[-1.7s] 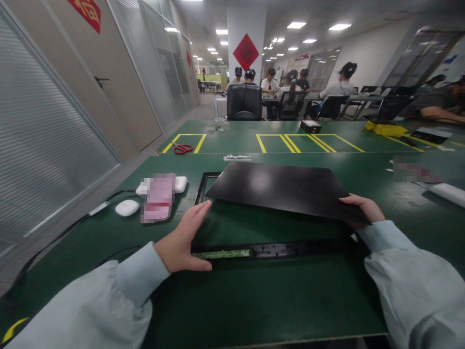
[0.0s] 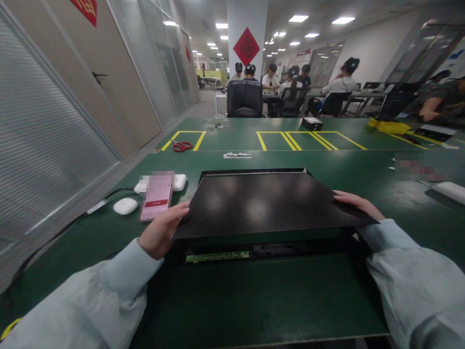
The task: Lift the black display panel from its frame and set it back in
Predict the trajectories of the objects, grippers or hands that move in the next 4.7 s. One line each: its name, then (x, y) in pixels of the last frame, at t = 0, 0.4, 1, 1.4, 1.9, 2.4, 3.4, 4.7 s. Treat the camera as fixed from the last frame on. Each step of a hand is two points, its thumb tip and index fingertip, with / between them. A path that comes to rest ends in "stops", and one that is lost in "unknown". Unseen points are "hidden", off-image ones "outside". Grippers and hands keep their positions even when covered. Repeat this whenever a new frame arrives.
black display panel: (264, 202) (250, 199) (249, 198) (256, 199) (258, 201) (259, 201) (259, 202) (263, 205)
left hand: (193, 208)/(201, 201) (182, 208)/(191, 187) (181, 205)/(190, 187) (195, 209)/(201, 192) (201, 209)/(205, 198) (201, 211)/(204, 195) (205, 219)/(203, 195) (201, 227)/(202, 206)
right hand: (329, 198)/(323, 188) (334, 202)/(324, 189) (338, 194)/(331, 183) (337, 194)/(333, 186) (334, 196)/(332, 190) unknown

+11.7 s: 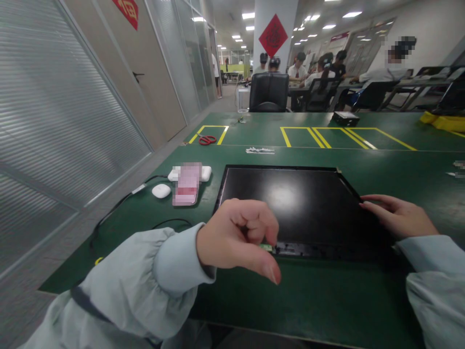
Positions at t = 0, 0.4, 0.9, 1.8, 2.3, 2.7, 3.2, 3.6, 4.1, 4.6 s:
black display panel: (293, 203) (293, 203) (293, 203) (293, 203) (293, 203) (293, 203) (288, 203) (286, 202) (287, 200) (283, 201)
left hand: (294, 300)/(271, 248) (295, 257)/(288, 247) (295, 259)/(291, 258) (244, 226)/(252, 232) (235, 203)/(227, 207) (223, 196)/(217, 206) (226, 206)/(222, 191) (221, 206)/(222, 191) (225, 200)/(222, 183) (222, 200)/(217, 189)
right hand: (363, 204)/(361, 200) (362, 204)/(361, 201) (363, 204)/(362, 200) (362, 204)/(362, 201) (363, 203)/(362, 201) (366, 200)/(362, 199) (359, 206)/(353, 198) (358, 207)/(351, 197) (357, 208)/(352, 201) (355, 208)/(351, 201)

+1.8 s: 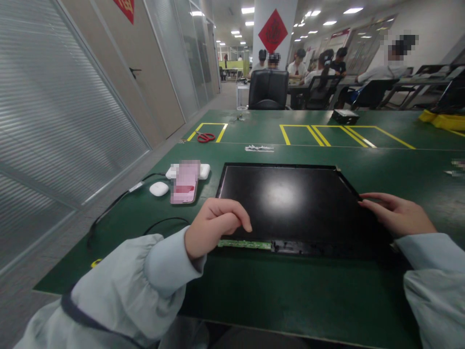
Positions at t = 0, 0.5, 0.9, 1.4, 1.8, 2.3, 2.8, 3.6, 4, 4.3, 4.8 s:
black display panel: (291, 201) (291, 201) (291, 201) (287, 201) (284, 200) stops
left hand: (241, 224)/(250, 231) (233, 201)/(225, 205) (221, 194)/(215, 204) (224, 204)/(220, 189) (219, 204)/(221, 189) (223, 198)/(220, 181) (220, 198)/(215, 187) (221, 195)/(216, 184) (223, 203)/(229, 193) (221, 200)/(226, 193) (228, 202)/(228, 197)
right hand: (360, 202)/(361, 199) (361, 201)/(360, 199) (364, 198)/(360, 197) (358, 205)/(351, 196) (356, 206)/(350, 196) (356, 206)/(351, 199) stops

